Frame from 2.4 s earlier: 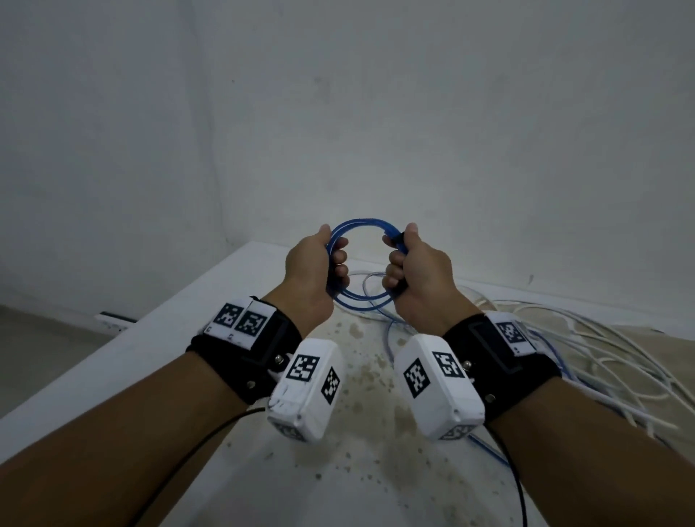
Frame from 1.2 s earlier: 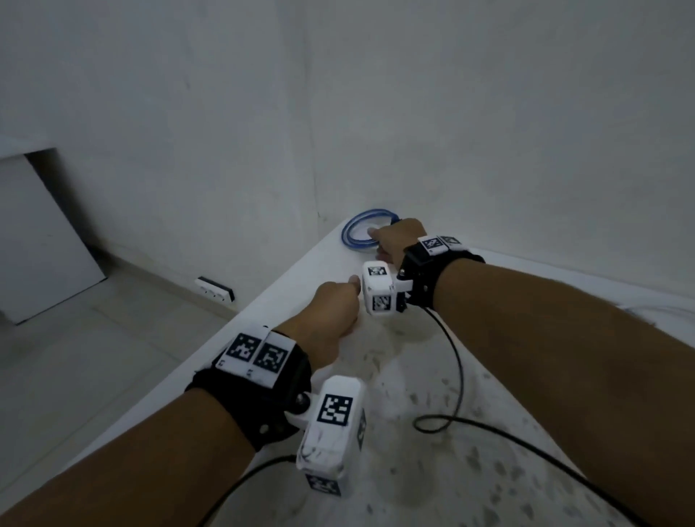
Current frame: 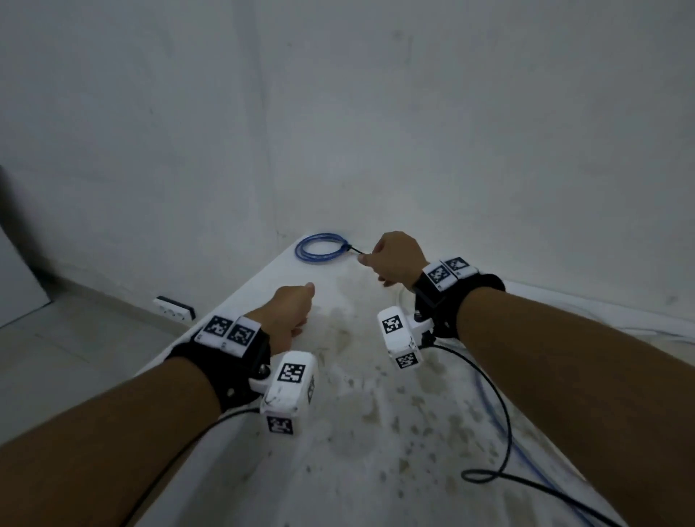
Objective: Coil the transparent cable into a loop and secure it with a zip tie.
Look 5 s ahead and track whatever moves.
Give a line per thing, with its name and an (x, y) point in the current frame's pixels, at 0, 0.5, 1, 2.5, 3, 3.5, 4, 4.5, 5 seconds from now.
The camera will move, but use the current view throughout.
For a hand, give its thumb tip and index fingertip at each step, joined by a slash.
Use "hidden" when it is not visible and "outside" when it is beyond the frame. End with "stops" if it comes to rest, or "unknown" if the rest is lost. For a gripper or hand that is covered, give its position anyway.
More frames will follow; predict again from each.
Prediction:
transparent bluish cable: hidden (538, 349) (584, 355) hidden (604, 262) outside outside (680, 254) (649, 255)
left hand: (309, 282)/(314, 301) (490, 346)/(477, 355) (505, 329)/(509, 339) unknown
right hand: (356, 256)/(376, 271) (632, 369)/outside (630, 424)/(682, 444) outside/(693, 347) outside outside outside outside outside

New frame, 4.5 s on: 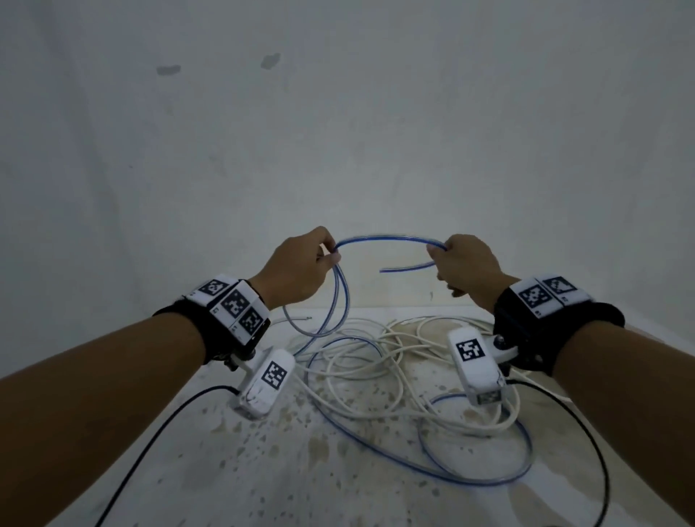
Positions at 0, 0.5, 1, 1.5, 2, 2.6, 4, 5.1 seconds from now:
transparent bluish cable: (345, 266) (353, 270) (388, 333) (363, 328) (361, 330) (330, 296) (355, 336) (355, 332)
left hand: (336, 251)/(332, 255) (291, 225)/(302, 213) (334, 301)/(328, 316) (317, 318)/(292, 339) (326, 290)/(340, 305) (275, 245)/(287, 245) (338, 287)/(348, 293) (352, 283)/(358, 288)
right hand: (431, 245)/(439, 269) (441, 258)/(443, 268) (466, 284)/(456, 298) (439, 250)/(429, 261) (402, 270)/(396, 290) (437, 296)/(427, 302) (362, 284)/(347, 283) (374, 284)/(369, 288)

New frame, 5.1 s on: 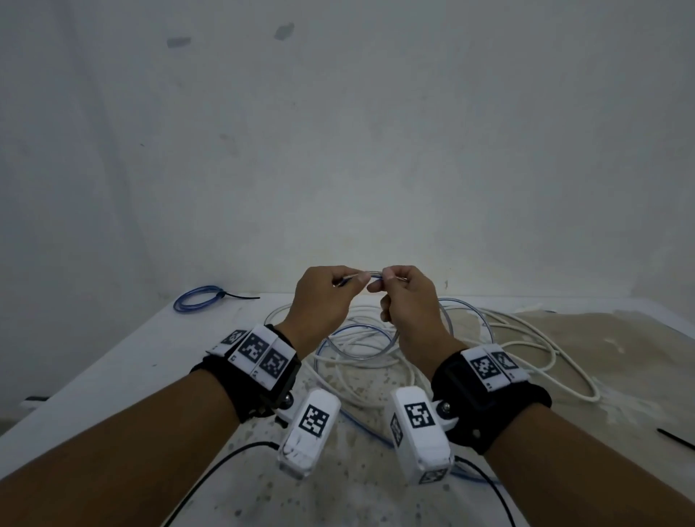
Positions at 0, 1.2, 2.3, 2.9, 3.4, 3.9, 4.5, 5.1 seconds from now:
transparent bluish cable: (367, 321) (361, 331) (435, 250) (389, 271) (364, 277) (363, 290) (361, 299) (344, 296)
left hand: (366, 270)/(372, 275) (360, 274)/(361, 289) (401, 276)/(406, 269) (362, 257)/(372, 260) (330, 262)/(338, 256) (335, 268)/(352, 265) (347, 265)/(364, 266) (348, 250)/(335, 277)
right hand: (389, 271)/(383, 275) (360, 288)/(358, 308) (473, 225)/(465, 240) (420, 261)/(419, 277) (384, 263)/(387, 276) (376, 270)/(380, 281) (374, 270)/(377, 281) (378, 257)/(380, 277)

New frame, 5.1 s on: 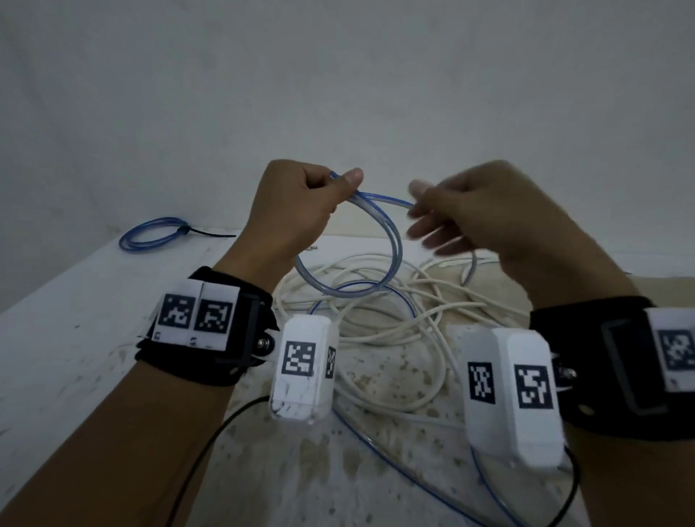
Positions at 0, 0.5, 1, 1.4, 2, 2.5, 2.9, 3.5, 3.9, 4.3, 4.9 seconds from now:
transparent bluish cable: (350, 243) (354, 226) (371, 189) (380, 200) (457, 97) (417, 139) (430, 145) (400, 161) (385, 174) (393, 196) (382, 202)
left hand: (359, 167)/(336, 212) (365, 133)/(349, 177) outside/(401, 59) (439, 10)/(403, 93) (398, 62)/(364, 164) (323, 153)/(354, 160) (343, 143)/(386, 158) (317, 164)/(357, 196) (311, 140)/(348, 137) (323, 129)/(354, 156) (300, 133)/(336, 156)
right hand: (411, 179)/(410, 215) (399, 181)/(396, 195) (428, 83)/(384, 131) (445, 103)/(380, 144) (536, 61)/(512, 92) (506, 122)/(481, 148) (510, 118)/(478, 141) (490, 125)/(461, 144) (462, 148)/(444, 180) (468, 172)/(425, 169) (456, 176)/(427, 187)

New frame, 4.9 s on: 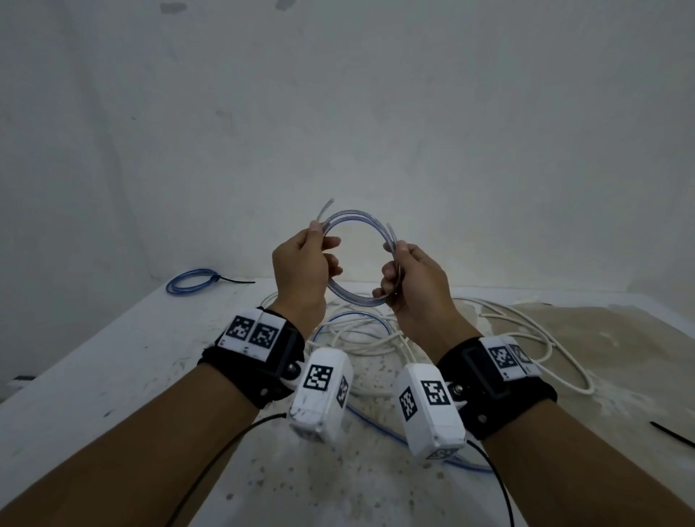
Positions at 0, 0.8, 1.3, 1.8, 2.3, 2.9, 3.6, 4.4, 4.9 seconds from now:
transparent bluish cable: (359, 258) (369, 276) (369, 278) (346, 265) (360, 282) (365, 269) (381, 250) (362, 258) (346, 267)
left hand: (315, 223)/(334, 235) (337, 242)/(352, 266) (337, 244)/(352, 259) (298, 236)/(318, 249) (331, 242)/(347, 253) (315, 245)/(341, 248) (300, 255)/(312, 261) (340, 232)/(346, 222) (314, 237)/(326, 249)
right hand: (399, 243)/(384, 249) (407, 241)/(392, 246) (404, 238)/(392, 240) (404, 242)/(393, 254) (394, 226)/(385, 236) (408, 237)/(397, 242) (427, 237)/(405, 241) (404, 238)/(383, 247) (387, 237)/(367, 235)

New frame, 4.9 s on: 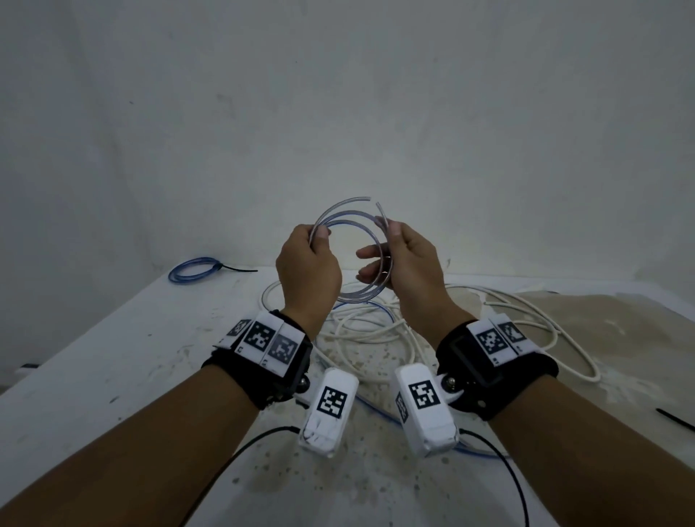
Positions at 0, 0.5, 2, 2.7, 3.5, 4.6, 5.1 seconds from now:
transparent bluish cable: (351, 253) (338, 249) (346, 256) (356, 261) (350, 267) (354, 284) (360, 301)
left hand: (318, 223)/(330, 235) (292, 225)/(303, 229) (299, 220)/(319, 227) (326, 219)/(335, 217) (316, 216)/(333, 229) (348, 240)/(350, 261) (352, 256)/(369, 260)
right hand: (393, 222)/(372, 221) (388, 226)/(363, 235) (375, 246)/(368, 237) (388, 242)/(378, 235) (382, 243)/(371, 239) (375, 239)/(365, 264) (371, 251)/(363, 272)

